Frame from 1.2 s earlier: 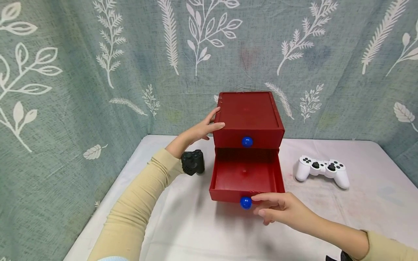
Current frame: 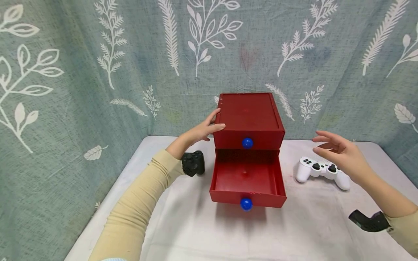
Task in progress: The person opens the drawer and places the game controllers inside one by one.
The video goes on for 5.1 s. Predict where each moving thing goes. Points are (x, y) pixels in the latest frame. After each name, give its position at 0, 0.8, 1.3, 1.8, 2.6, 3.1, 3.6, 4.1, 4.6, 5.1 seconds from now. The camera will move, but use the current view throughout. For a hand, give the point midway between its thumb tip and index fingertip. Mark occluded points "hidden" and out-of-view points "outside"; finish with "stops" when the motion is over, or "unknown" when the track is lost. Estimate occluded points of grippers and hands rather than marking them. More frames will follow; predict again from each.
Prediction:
white game controller: (323, 170) (323, 170) (323, 170) (324, 169) (325, 164) (326, 156) (327, 152) (318, 156) (303, 159) (284, 160)
right hand: (305, 142) (323, 149) (319, 161) (319, 165) (322, 160) (325, 153) (327, 149) (316, 150) (301, 153) (280, 154)

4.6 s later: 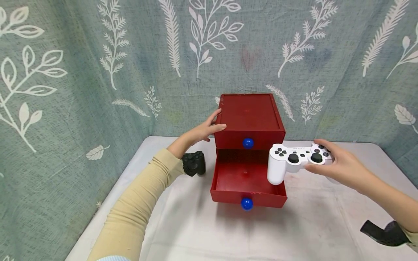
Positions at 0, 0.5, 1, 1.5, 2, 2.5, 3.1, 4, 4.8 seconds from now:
white game controller: (303, 157) (284, 159) (266, 162) (253, 164) (246, 167) (241, 172) stops
right hand: (301, 153) (281, 155) (264, 158) (252, 159) (246, 162) (240, 169) (243, 174) (248, 171) (257, 176)

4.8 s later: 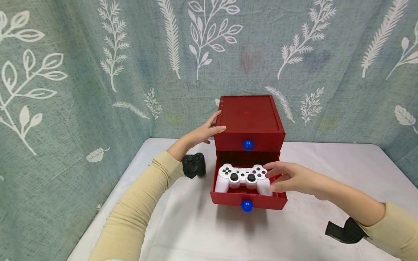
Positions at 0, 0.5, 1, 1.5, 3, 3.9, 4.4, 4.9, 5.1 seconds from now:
red drawer with blue knob: (248, 191) (248, 191) (248, 191) (248, 191) (249, 183) (248, 170) (247, 164) (247, 160) (247, 160)
right hand: (257, 177) (255, 201) (244, 213) (237, 211) (239, 196) (238, 180) (238, 169) (238, 162) (238, 162)

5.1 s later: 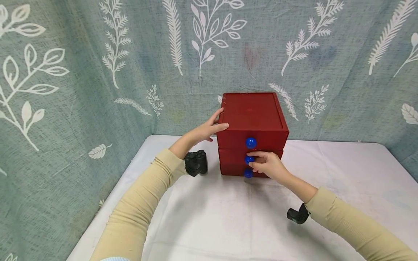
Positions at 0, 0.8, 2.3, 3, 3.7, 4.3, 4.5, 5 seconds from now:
red drawer with blue knob: (248, 171) (248, 171) (248, 170) (248, 174) (248, 179) (248, 185) (248, 186) (249, 189)
right hand: (240, 160) (242, 178) (239, 173) (238, 180) (238, 190) (239, 201) (239, 204) (240, 210)

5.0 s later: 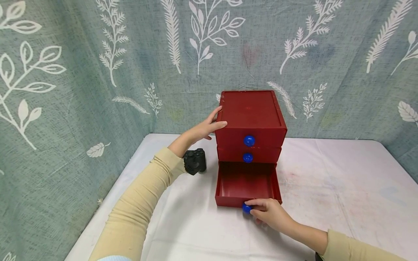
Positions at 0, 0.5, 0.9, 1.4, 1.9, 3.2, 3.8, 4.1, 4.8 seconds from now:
right hand: (238, 208) (241, 209) (242, 194) (249, 147) (258, 120) (261, 121) unknown

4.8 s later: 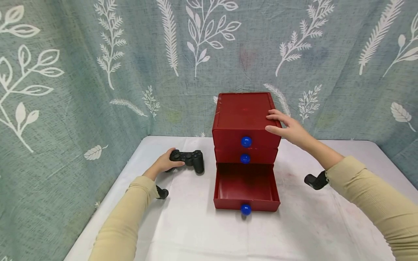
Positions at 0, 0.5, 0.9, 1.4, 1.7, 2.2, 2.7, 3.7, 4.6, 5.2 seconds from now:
black game controller: (185, 159) (188, 159) (188, 158) (186, 154) (188, 155) (198, 164) (215, 171) (242, 177) (247, 183) (246, 185)
left hand: (172, 154) (173, 156) (173, 154) (170, 150) (172, 151) (182, 160) (198, 167) (222, 172) (230, 177) (229, 183)

